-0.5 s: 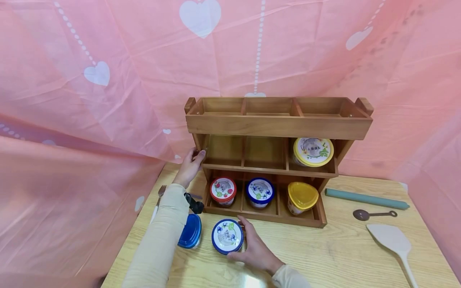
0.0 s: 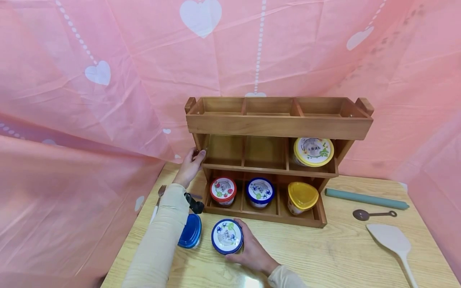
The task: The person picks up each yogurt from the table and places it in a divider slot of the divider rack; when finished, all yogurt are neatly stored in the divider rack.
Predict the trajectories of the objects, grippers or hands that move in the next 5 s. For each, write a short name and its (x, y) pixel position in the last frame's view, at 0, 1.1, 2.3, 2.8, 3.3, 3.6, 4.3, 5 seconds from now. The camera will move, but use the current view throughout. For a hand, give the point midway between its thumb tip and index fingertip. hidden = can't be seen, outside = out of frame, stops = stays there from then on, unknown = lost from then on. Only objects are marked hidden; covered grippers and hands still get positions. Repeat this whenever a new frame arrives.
round yogurt cup with blue-rimmed white lid: (228, 237) (243, 210) (265, 152) stops
right hand: (238, 237) (253, 211) (276, 152) (274, 151) (275, 153) (277, 154) (261, 176) (234, 221)

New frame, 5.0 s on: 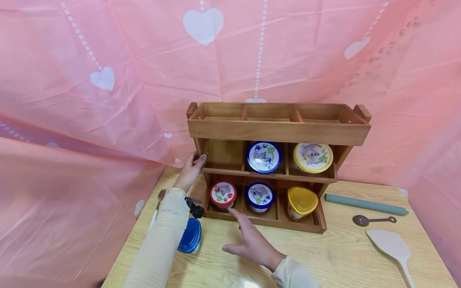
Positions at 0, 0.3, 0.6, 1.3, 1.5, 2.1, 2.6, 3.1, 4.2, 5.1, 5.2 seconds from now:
yogurt cup with triangular blue lid: (188, 236) (188, 236) (188, 236) (188, 236) (188, 236) (187, 236) (192, 237) (207, 235) (226, 199) (220, 157) (221, 156)
right hand: (233, 226) (225, 232) (216, 234) (204, 234) (200, 234) (196, 234) (202, 234) (219, 233) (239, 200) (233, 158) (233, 157)

